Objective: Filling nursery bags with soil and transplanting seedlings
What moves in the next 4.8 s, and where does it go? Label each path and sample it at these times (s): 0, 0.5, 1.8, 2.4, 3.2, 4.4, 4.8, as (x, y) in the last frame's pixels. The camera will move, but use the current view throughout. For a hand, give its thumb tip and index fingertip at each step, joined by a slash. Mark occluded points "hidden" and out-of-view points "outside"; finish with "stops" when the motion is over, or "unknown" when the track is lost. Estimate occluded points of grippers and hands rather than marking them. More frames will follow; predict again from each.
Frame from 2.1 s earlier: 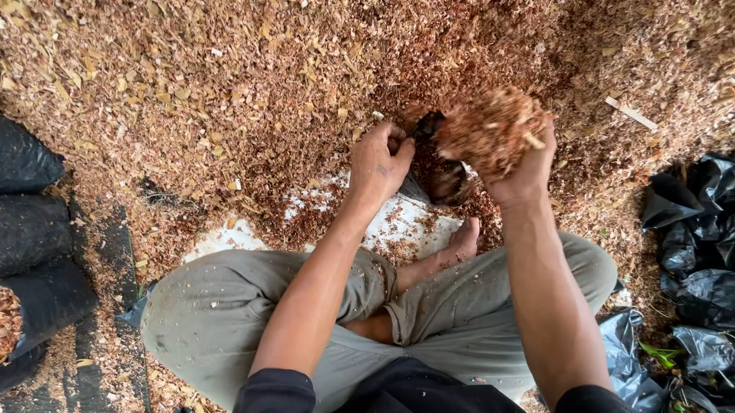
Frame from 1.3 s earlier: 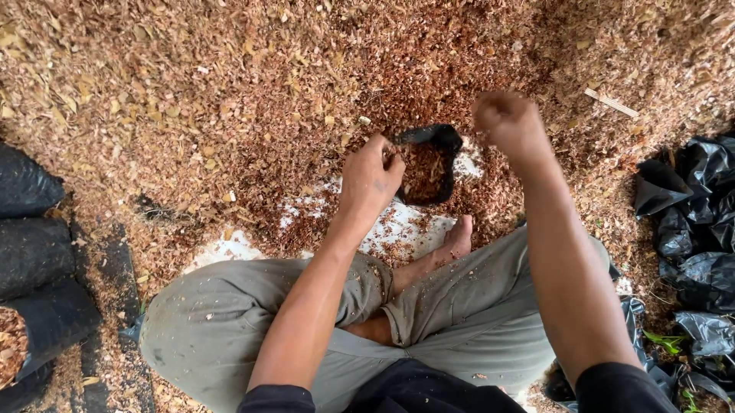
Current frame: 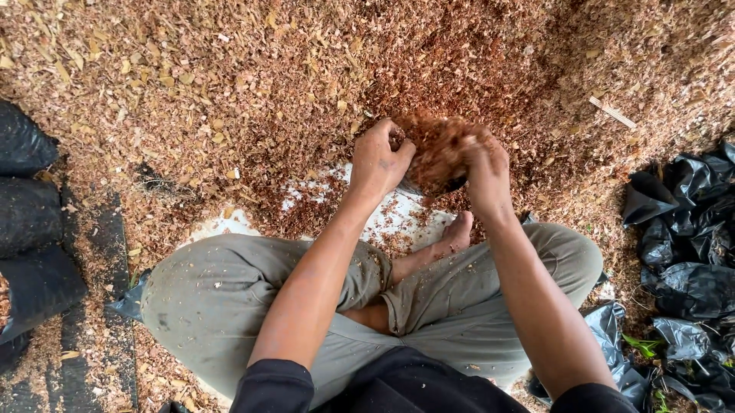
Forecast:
left hand: (412, 149)/(408, 143) (408, 156)/(401, 153) (400, 172)/(386, 140) (417, 141)/(406, 128) (414, 143)/(398, 131) (412, 151)/(408, 161) (424, 137)/(429, 135)
right hand: (459, 147)/(449, 141) (469, 157)/(463, 152) (410, 231)/(423, 215) (433, 181)/(431, 161) (462, 54)/(443, 59) (427, 200)/(426, 197) (442, 176)/(436, 169)

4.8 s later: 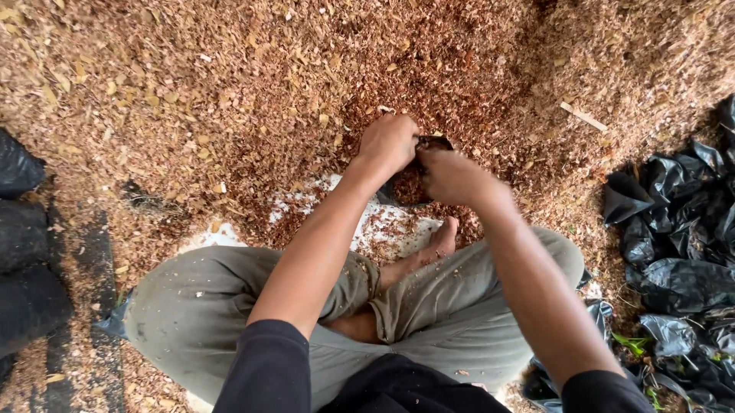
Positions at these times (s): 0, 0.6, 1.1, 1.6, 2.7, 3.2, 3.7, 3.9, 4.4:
large black nursery bag: (413, 174) (424, 167) (419, 162) (423, 183) (432, 172) stops
green seedling with root ball: (630, 343) (630, 343) (630, 343) (630, 343) (641, 304) (400, 181) (392, 176) (408, 179) (433, 180)
small black plastic seedling bag: (670, 335) (670, 335) (670, 335) (670, 335) (691, 306) (424, 181) (367, 188) (369, 191) (386, 183)
left hand: (410, 145)/(415, 143) (391, 142)/(396, 107) (376, 192)/(375, 191) (354, 197)/(362, 168) unknown
right hand: (429, 182)/(424, 176) (425, 221)/(404, 192) (413, 227)/(398, 189) (458, 208)/(462, 205) (723, 303)/(686, 296) (442, 162)/(430, 169) (383, 214)/(379, 183) (384, 215)/(383, 174) (393, 206)/(389, 176)

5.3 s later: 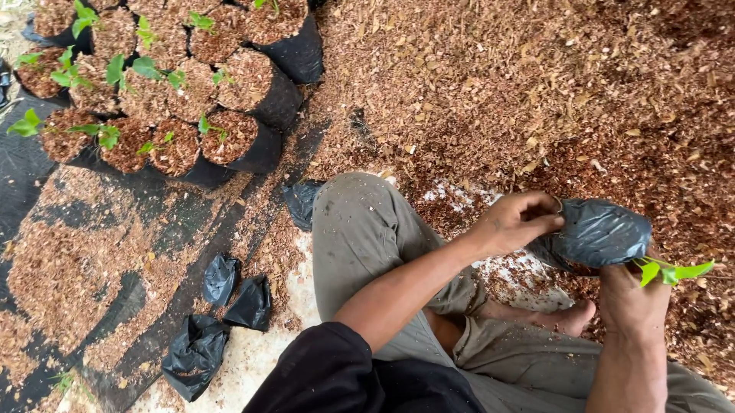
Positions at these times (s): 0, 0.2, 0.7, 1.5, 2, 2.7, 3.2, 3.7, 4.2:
large black nursery bag: (554, 255) (554, 255) (554, 255) (554, 255) (554, 255) (578, 232) (608, 238) (618, 245) (640, 251)
green seedling with root ball: (660, 268) (671, 268) (668, 260) (659, 263) (726, 291) (571, 237) (587, 252) (593, 255) (589, 247)
small black plastic seedling bag: (599, 233) (602, 229) (596, 221) outside hidden hidden hidden hidden hidden
left hand: (559, 225)/(562, 216) (553, 217)/(558, 215) (532, 201)/(539, 201) outside (466, 130)/(472, 110) (534, 249)/(533, 255) (561, 242)/(571, 233) (548, 256)/(557, 243) (556, 251)/(562, 235)
right hand: (602, 247)/(606, 232) (604, 246)/(619, 223) (582, 235)/(605, 221) (643, 282)/(649, 282) (666, 290)/(672, 267) (571, 259)/(591, 237) (601, 270)/(598, 250) (593, 262)/(600, 244) (598, 263)/(608, 244)

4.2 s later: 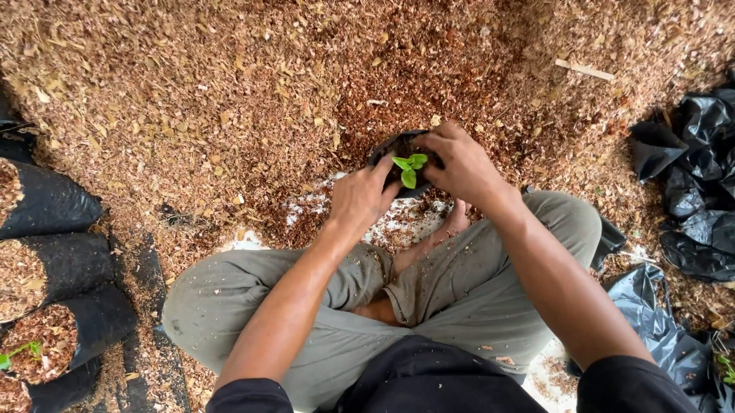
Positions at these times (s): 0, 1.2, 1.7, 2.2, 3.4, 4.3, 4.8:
large black nursery bag: (404, 164) (414, 163) (410, 156) (411, 160) (418, 152) (414, 165) (423, 176)
green seedling with root ball: (409, 168) (410, 159) (411, 166) (397, 167) (413, 162) (413, 162) (429, 161)
left hand: (394, 188)/(389, 172) (397, 150)/(382, 145) (403, 183)/(378, 138) (389, 168)/(380, 148) (396, 146)/(391, 123) (398, 127)/(394, 127) (414, 170)/(417, 160)
right hand: (427, 171)/(422, 151) (424, 155)/(430, 142) (409, 178)/(432, 142) (433, 156)/(435, 149) (439, 117)/(444, 97) (442, 147)/(442, 144) (438, 200)/(450, 158)

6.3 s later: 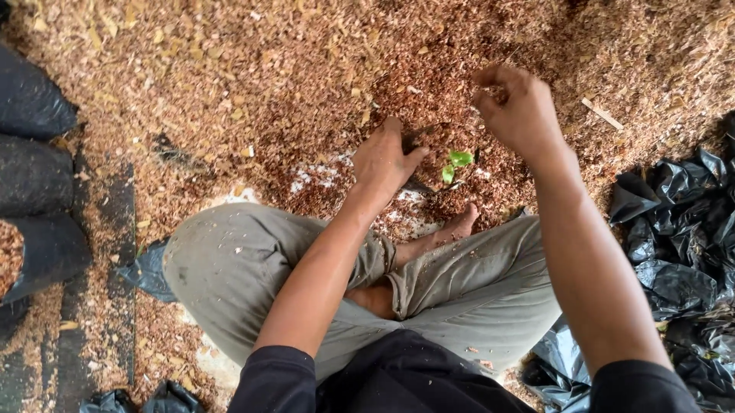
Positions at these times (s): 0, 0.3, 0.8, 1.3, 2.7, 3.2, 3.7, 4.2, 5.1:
left hand: (419, 150)/(400, 137) (428, 145)/(405, 128) (421, 139)/(415, 131) (413, 150)/(433, 125) (410, 167)/(405, 166) (431, 137)/(420, 131) (431, 142)/(427, 128) (426, 156)/(427, 128) (440, 171)/(429, 151)
right hand: (472, 104)/(471, 90) (423, 87)/(440, 33) (427, 93)/(445, 79) (466, 135)/(458, 120) (417, 207)/(411, 188) (493, 171)/(464, 134) (470, 187)/(454, 138) (480, 204)/(466, 168) (482, 182)/(471, 163)

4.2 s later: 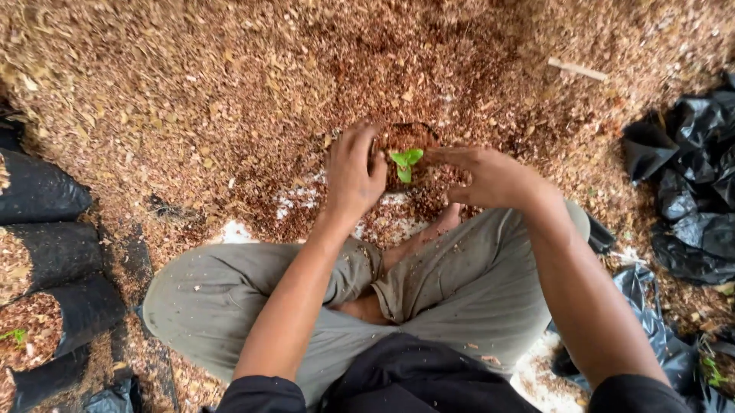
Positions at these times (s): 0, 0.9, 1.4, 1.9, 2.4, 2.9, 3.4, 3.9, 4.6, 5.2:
green seedling with root ball: (405, 162) (405, 162) (406, 155) (404, 142) (399, 151) (399, 151) (403, 161) (411, 156) (403, 156) (417, 167)
left hand: (384, 158)/(379, 131) (400, 171)/(387, 152) (405, 178)/(394, 152) (403, 152)/(392, 141) (388, 154)/(374, 137) (429, 180)/(402, 134) (443, 197)/(451, 169) (429, 195)/(420, 167) (335, 144)/(347, 141) (375, 180)/(358, 164)
right hand: (441, 197)/(424, 162) (441, 173)/(430, 155) (450, 169)/(450, 128) (447, 157)/(438, 139) (437, 124)/(443, 120) (400, 63)/(411, 48) (363, 91)/(366, 65) (399, 114)/(400, 110) (431, 95)/(420, 119) (421, 136)/(420, 151)

